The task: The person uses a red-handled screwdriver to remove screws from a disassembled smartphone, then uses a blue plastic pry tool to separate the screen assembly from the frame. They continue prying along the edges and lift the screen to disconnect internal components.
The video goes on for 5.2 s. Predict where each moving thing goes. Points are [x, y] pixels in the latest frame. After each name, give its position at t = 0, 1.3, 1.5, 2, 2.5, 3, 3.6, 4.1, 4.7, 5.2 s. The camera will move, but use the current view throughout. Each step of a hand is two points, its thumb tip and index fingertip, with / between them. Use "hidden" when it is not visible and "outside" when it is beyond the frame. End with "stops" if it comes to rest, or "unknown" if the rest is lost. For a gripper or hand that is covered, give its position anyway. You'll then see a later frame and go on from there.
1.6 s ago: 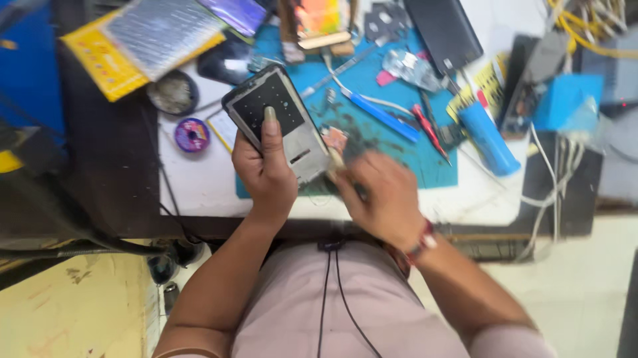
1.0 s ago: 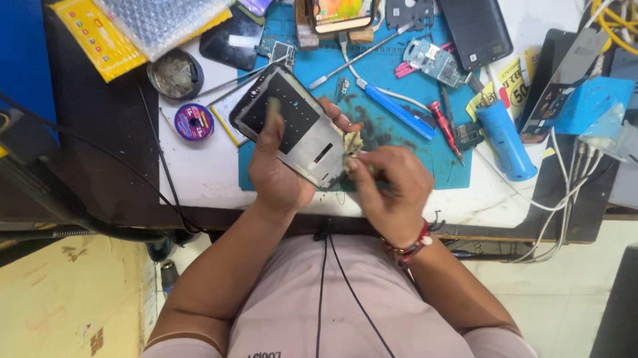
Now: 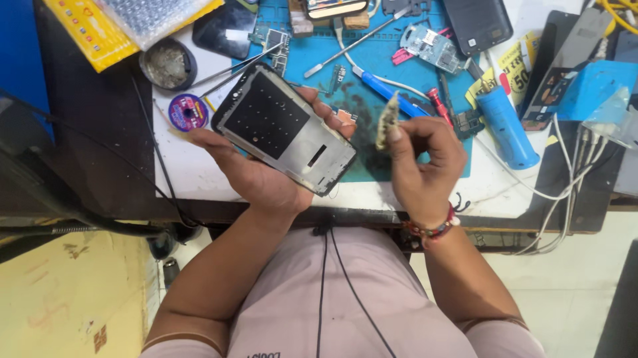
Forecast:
smartphone frame with black and silver plate: [285, 130] [261, 136] [260, 142] [261, 138] [265, 152] [277, 155] [280, 152] stops
crumpled stained yellowish cloth: [388, 121] [354, 177] [469, 109] [473, 116] stops
blue-handled pry tool: [391, 95] [391, 95] [391, 95] [393, 88] [367, 126] [369, 144] [395, 151] [417, 157] hidden hidden
orange and silver phone cover piece: [345, 117] [345, 117] [345, 117] [345, 117] [352, 134] [401, 119] stops
left hand: [187, 132]/[303, 105] [167, 156]/[268, 108] [172, 175]/[264, 109] [191, 179]/[264, 107] [204, 204]/[269, 120] [232, 216]/[280, 117] [235, 216]/[288, 114] [245, 220]/[289, 113] [245, 224]/[291, 114] [250, 221]/[294, 115]
right hand: [392, 132]/[402, 133] [394, 184]/[381, 178] [471, 116]/[473, 95] [395, 112]/[395, 90] [342, 157]/[366, 115] [383, 157]/[370, 131] [336, 140]/[324, 128] [335, 151]/[320, 137] [337, 165]/[322, 154] [336, 146]/[321, 130]

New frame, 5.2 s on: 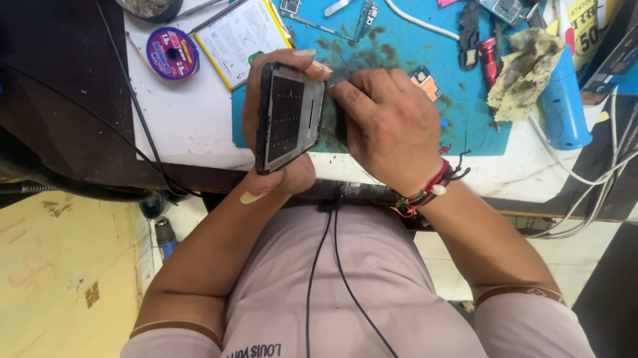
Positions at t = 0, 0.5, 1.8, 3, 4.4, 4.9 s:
blue-handled pry tool: hidden [433, 145] hidden [360, 100] hidden hidden
left hand: [249, 202]/[303, 66] [255, 209]/[303, 63] [322, 157]/[292, 74] [319, 154]/[293, 77] [327, 158]/[309, 77] [327, 160]/[311, 80]
right hand: [351, 108]/[334, 88] [349, 159]/[330, 139] [345, 98]/[342, 85] [346, 99]/[344, 85] [378, 91]/[363, 77] [383, 113]/[368, 93]

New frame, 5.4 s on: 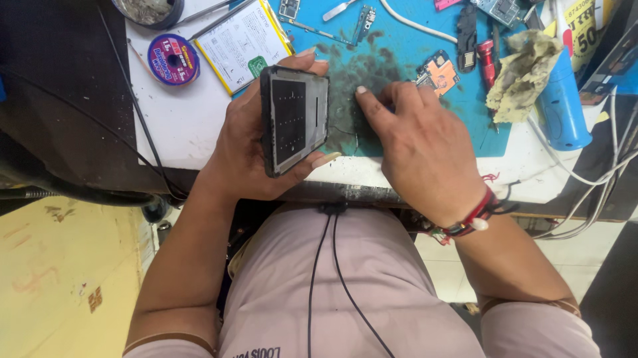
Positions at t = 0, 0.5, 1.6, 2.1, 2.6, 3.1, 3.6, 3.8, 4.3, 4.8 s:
smartphone frame with black and silver plate: [296, 117] [286, 108] [292, 110] [294, 113] [303, 114] [307, 115] [307, 114] [307, 117] [305, 114] [297, 113]
blue-handled pry tool: hidden [407, 95] [380, 95] [376, 95] [421, 98] [422, 100] [420, 112] [418, 117] [418, 133] [393, 114]
left hand: [325, 158]/[304, 72] [323, 153]/[290, 66] [327, 155]/[302, 72] [328, 156]/[310, 86] [332, 156]/[312, 74] [338, 156]/[319, 80] [339, 155]/[318, 77] [339, 158]/[319, 77] [338, 155]/[320, 77] [334, 155]/[308, 66]
right hand: [393, 130]/[362, 93] [403, 97]/[404, 78] [363, 93]/[360, 81] [360, 93]/[358, 82] [355, 94]/[357, 85] [357, 98]/[357, 87] [359, 119]/[356, 109] [357, 122]/[355, 112] [356, 143]/[352, 134] [377, 120]/[378, 102]

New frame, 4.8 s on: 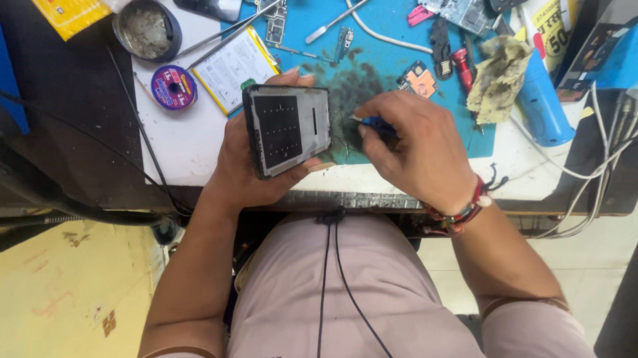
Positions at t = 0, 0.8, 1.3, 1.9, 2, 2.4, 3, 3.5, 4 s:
smartphone frame with black and silver plate: [287, 127] [296, 162] [292, 159] [300, 169] [295, 171] [289, 153] [350, 132] [352, 133] [386, 123]
blue-handled pry tool: [379, 124] [388, 135] [417, 121] [387, 127] [402, 116] [421, 119] [448, 123] [471, 126] [413, 133]
orange and silver phone cover piece: [417, 82] [417, 82] [417, 82] [417, 82] [417, 82] [408, 82] [409, 51] stops
left hand: [325, 164]/[294, 85] [344, 191]/[285, 125] [344, 185]/[271, 133] [346, 200]/[279, 144] [349, 198]/[271, 145] [314, 163]/[273, 152] [387, 163]/[397, 116] [358, 175]/[347, 107] [375, 167]/[350, 81]
right hand: [364, 131]/[363, 114] [360, 122]/[378, 129] [398, 115]/[395, 104] [363, 109]/[375, 109] [384, 89]/[396, 96] [394, 127]/[423, 86] [439, 60]/[461, 13] [441, 105]/[454, 95] [392, 125]/[396, 108]

